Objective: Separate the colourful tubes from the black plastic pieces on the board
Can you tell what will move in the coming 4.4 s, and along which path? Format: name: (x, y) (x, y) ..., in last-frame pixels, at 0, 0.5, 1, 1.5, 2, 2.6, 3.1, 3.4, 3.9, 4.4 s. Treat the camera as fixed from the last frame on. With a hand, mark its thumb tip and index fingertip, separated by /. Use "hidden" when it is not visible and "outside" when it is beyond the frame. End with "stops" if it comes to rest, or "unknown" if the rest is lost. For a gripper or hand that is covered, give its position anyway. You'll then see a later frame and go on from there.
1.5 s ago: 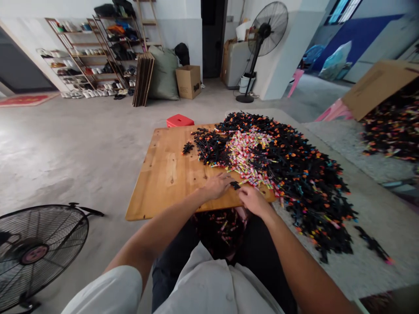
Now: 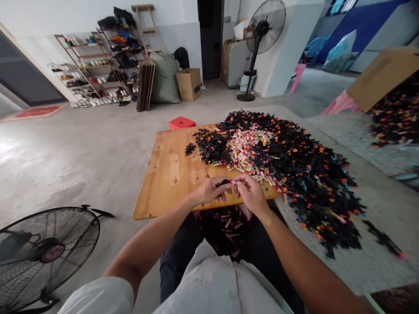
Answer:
black plastic toy gun: (223, 183) (226, 190) (228, 197) hidden hidden hidden hidden hidden hidden hidden
small colourful tube: (235, 182) (235, 188) (232, 196) hidden hidden hidden hidden hidden hidden hidden
small colourful tube: hidden hidden hidden hidden (248, 184) (234, 181) (234, 185) (231, 186) (231, 188) (236, 187)
left hand: (232, 186)/(232, 187) (236, 196)/(232, 200) (234, 200)/(225, 208) (229, 216)/(228, 215) (228, 163)/(232, 162) (220, 163)/(221, 164) (220, 165)/(221, 167) (215, 166)/(216, 170) (214, 169)/(215, 172) (219, 169)/(220, 172)
right hand: (236, 183)/(235, 182) (237, 186)/(233, 187) (235, 193)/(230, 194) (260, 185)/(260, 186) (249, 184)/(250, 186) (236, 183)/(234, 183) (236, 186)/(234, 185) (233, 189)/(231, 186) (233, 189)/(232, 188) (238, 188)/(238, 185)

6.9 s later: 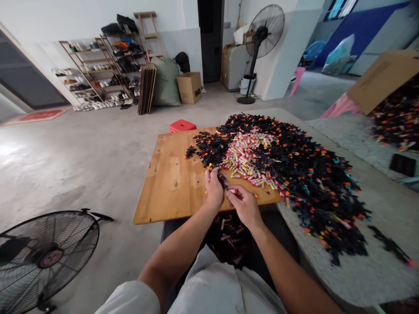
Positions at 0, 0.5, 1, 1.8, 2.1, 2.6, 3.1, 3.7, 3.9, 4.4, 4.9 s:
small colourful tube: (230, 191) (231, 189) (230, 193) (236, 199) (236, 202) hidden hidden hidden hidden hidden hidden
black plastic toy gun: hidden hidden hidden hidden hidden hidden (216, 152) (212, 165) (219, 169) (226, 173) (227, 176)
small colourful tube: hidden hidden hidden hidden hidden hidden hidden (226, 173) (239, 170) (240, 173) (239, 175)
left hand: (216, 169)/(217, 173) (217, 168)/(216, 173) (220, 167)/(218, 173) (229, 192)/(233, 189) (234, 199)/(235, 189) (219, 158)/(219, 157) (218, 158)/(217, 156) (211, 158)/(216, 158) (221, 169)/(223, 166) (235, 176)/(237, 173) (235, 178)/(237, 178)
right hand: (227, 192)/(227, 191) (226, 194)/(225, 194) (229, 194)/(231, 206) (235, 199)/(233, 206) (236, 201)/(230, 210) (237, 230)/(240, 234) (237, 178)/(235, 176) (228, 176)/(226, 175) (238, 172)/(236, 168) (245, 171)/(245, 172) (244, 172)/(241, 173)

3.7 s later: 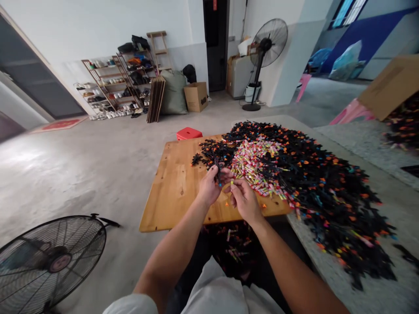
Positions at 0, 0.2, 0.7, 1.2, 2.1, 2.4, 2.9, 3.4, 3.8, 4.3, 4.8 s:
black plastic toy gun: (218, 174) (225, 178) (233, 183) (233, 186) (233, 200) hidden hidden hidden hidden hidden hidden
small colourful tube: (232, 182) (245, 179) (247, 182) (246, 185) (243, 198) hidden hidden hidden hidden hidden hidden
black plastic toy gun: hidden hidden hidden hidden hidden hidden (223, 174) (211, 183) (222, 183) (226, 184) (227, 190)
small colourful tube: hidden hidden hidden hidden hidden hidden hidden (238, 181) (234, 184) (238, 185) (240, 191)
left hand: (217, 167)/(222, 167) (227, 178)/(229, 175) (242, 186)/(243, 182) (242, 188)/(244, 188) (239, 203)/(238, 205) (221, 177)/(220, 176) (224, 180)/(221, 176) (215, 178)/(215, 176) (229, 186)/(231, 181) (232, 187)/(235, 186) (235, 192)/(239, 191)
right hand: (234, 185)/(232, 184) (245, 182)/(243, 177) (252, 181)/(252, 182) (250, 182)/(248, 182) (246, 191)/(246, 199) (239, 241)/(234, 240) (241, 186)/(236, 184) (239, 185)/(238, 182) (234, 186)/(232, 186) (239, 189)/(235, 185) (246, 194)/(236, 189)

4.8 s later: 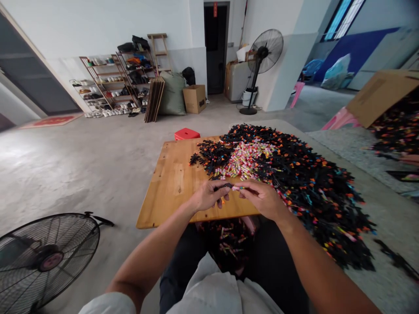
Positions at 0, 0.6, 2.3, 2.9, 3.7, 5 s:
black plastic toy gun: hidden hidden (207, 178) (214, 186) (217, 187) (221, 192)
small colourful tube: hidden hidden hidden (218, 185) (228, 187) (234, 192)
left hand: (232, 188)/(235, 188) (233, 200)/(233, 201) (213, 180)/(212, 183) (218, 187)/(219, 185) (226, 190)/(226, 190) (230, 197)/(233, 194)

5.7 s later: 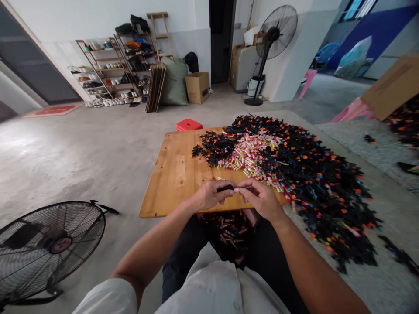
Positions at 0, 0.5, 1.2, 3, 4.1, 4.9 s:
black plastic toy gun: (226, 188) (227, 191) (228, 204) hidden hidden hidden
small colourful tube: (238, 189) (239, 190) (235, 201) hidden hidden hidden
small colourful tube: hidden hidden hidden (224, 180) (216, 187) (221, 189)
left hand: (235, 193)/(237, 190) (240, 197)/(237, 196) (234, 205)/(230, 205) (209, 176)/(207, 178) (209, 167)/(209, 180) (215, 168)/(215, 182)
right hand: (239, 189)/(238, 189) (239, 186)/(239, 188) (236, 200)/(235, 202) (228, 180)/(227, 182) (217, 189)/(215, 190) (223, 191)/(222, 190)

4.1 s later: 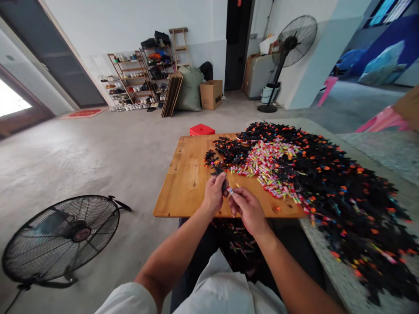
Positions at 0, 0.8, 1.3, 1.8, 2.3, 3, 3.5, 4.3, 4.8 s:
black plastic toy gun: (221, 179) (226, 178) (227, 180) (228, 181) (227, 182) (221, 185) (222, 182) (226, 182) (232, 191)
small colourful tube: (231, 192) (236, 194) (239, 194) (239, 194) (240, 194) (237, 199) (236, 199) (242, 195) (249, 201)
left hand: (225, 171)/(224, 185) (232, 173)/(231, 187) (232, 174)/(234, 185) (232, 174)/(234, 186) (234, 176)/(237, 189) (231, 181)/(232, 193) (231, 178)/(233, 193) (244, 199)/(243, 188) (249, 211)/(247, 198)
right hand: (233, 193)/(231, 194) (239, 197)/(237, 195) (241, 198)/(241, 195) (242, 197)/(240, 195) (242, 198)/(242, 194) (241, 199)/(240, 198) (239, 201)/(238, 200) (246, 196)/(244, 199) (255, 201)/(254, 205)

